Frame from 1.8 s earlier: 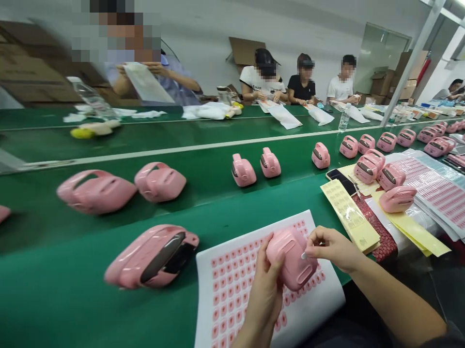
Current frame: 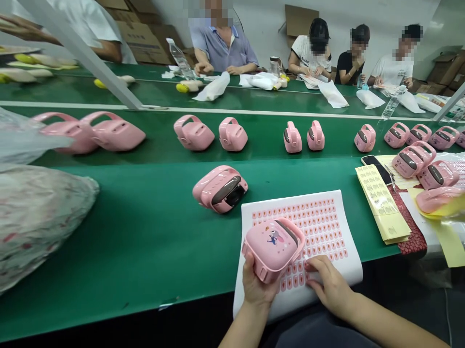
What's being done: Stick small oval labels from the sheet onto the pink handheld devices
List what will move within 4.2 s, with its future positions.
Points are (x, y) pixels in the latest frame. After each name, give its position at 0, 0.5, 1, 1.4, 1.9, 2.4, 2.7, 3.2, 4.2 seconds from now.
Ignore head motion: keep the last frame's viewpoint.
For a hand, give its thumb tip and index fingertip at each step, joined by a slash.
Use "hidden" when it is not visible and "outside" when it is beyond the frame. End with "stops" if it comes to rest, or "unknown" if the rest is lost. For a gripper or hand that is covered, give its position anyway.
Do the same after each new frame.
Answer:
pink handheld device with handle: (272, 248) (271, 242) (288, 239) (288, 239) (286, 239) (286, 241) (252, 252) (267, 251) (301, 265)
small pink oval label: hidden (313, 264) (307, 236) (307, 236) (302, 238) (303, 243) (275, 263) hidden hidden
left hand: (252, 250)/(255, 231) (244, 243)/(259, 224) (264, 242)/(285, 220) (263, 243)/(286, 221) (262, 245)/(287, 218) (261, 248)/(277, 226) (222, 261)/(238, 237) (266, 273)/(247, 232) (297, 291)/(292, 243)
right hand: (311, 280)/(302, 264) (314, 260)/(321, 241) (309, 233)/(323, 221) (312, 231)/(324, 223) (310, 235)/(319, 224) (314, 226)/(328, 201) (304, 279)/(303, 258) (313, 259)/(319, 233) (309, 253)/(312, 221)

